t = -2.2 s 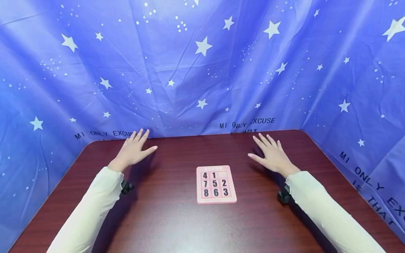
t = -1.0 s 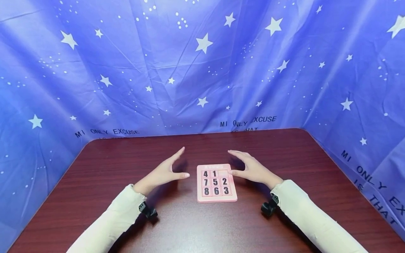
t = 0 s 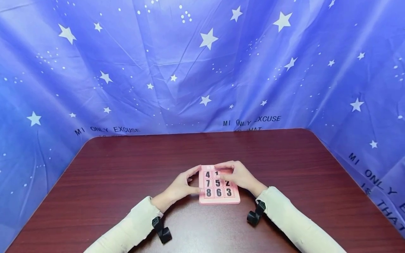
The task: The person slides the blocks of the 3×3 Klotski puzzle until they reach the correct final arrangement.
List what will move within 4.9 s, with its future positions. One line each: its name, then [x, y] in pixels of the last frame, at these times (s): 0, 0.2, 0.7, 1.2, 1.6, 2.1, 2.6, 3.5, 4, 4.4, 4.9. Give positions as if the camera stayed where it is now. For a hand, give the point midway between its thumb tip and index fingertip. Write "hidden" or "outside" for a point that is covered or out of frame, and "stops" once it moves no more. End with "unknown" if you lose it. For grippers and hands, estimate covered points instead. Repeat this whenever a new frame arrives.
pink number 1 tile: [217, 174] [217, 174] [220, 175] [224, 175] stops
right hand: [219, 173] [218, 174] [218, 173] [223, 173] [226, 173] [225, 171] [214, 172] [211, 174] [215, 174] [218, 173] [212, 173]

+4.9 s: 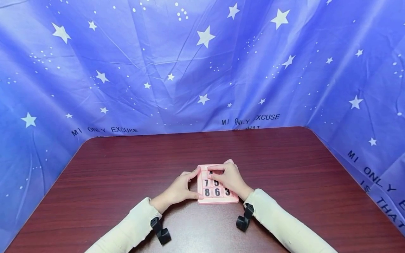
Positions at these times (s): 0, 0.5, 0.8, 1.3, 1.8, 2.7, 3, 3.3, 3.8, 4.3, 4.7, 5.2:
pink number 7 tile: [206, 183] [206, 183] [206, 183] [206, 183] [206, 183] [206, 179] [206, 176] stops
right hand: [211, 173] [213, 174] [217, 173] [213, 178] [211, 182] [211, 177] [211, 174] [212, 174] [211, 185] [213, 191] [212, 192] [211, 186]

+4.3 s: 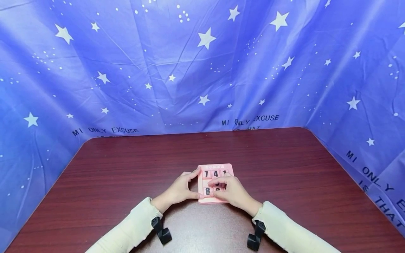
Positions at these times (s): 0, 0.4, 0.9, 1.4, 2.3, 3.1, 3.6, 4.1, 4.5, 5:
pink number 8 tile: [208, 191] [208, 191] [207, 186] stops
pink number 6 tile: [218, 190] [218, 190] [218, 190] [218, 190] [218, 190] [218, 191] [217, 192] [213, 192] [209, 193] [208, 192]
right hand: [213, 191] [213, 192] [212, 186] [211, 184] [219, 187] [227, 193] [226, 194] [221, 194] stops

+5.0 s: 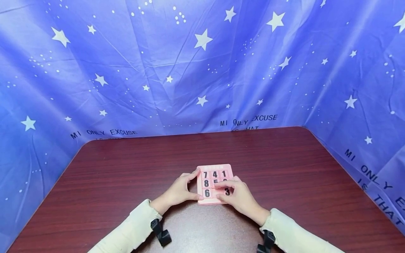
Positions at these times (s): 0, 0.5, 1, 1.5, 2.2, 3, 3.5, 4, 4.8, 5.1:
pink number 3 tile: [227, 192] [227, 192] [226, 192] [220, 193] stops
right hand: [219, 194] [234, 191] [234, 193] [228, 193] [226, 192] [232, 184] stops

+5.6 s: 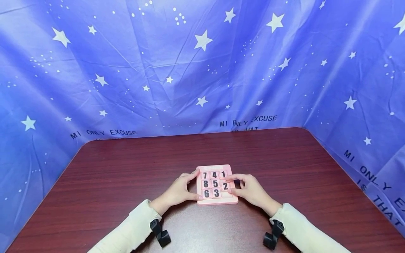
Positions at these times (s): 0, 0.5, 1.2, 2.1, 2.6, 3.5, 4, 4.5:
pink number 1 tile: [223, 174] [223, 174] [223, 175] [224, 180] [225, 183] stops
right hand: [230, 187] [232, 192] [231, 176] [230, 180] [230, 182] [216, 173] [216, 174] [222, 173]

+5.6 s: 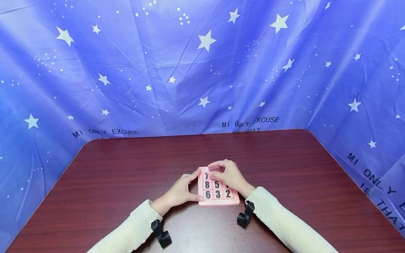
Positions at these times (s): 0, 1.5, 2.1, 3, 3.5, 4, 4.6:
pink number 7 tile: [206, 176] [212, 176] [216, 176] hidden hidden hidden [216, 175]
pink number 8 tile: [208, 185] [208, 185] [208, 185] [207, 185] [207, 185] [207, 183] [207, 176]
right hand: [211, 172] [213, 174] [217, 175] [212, 184] [213, 185] [212, 183] [212, 176]

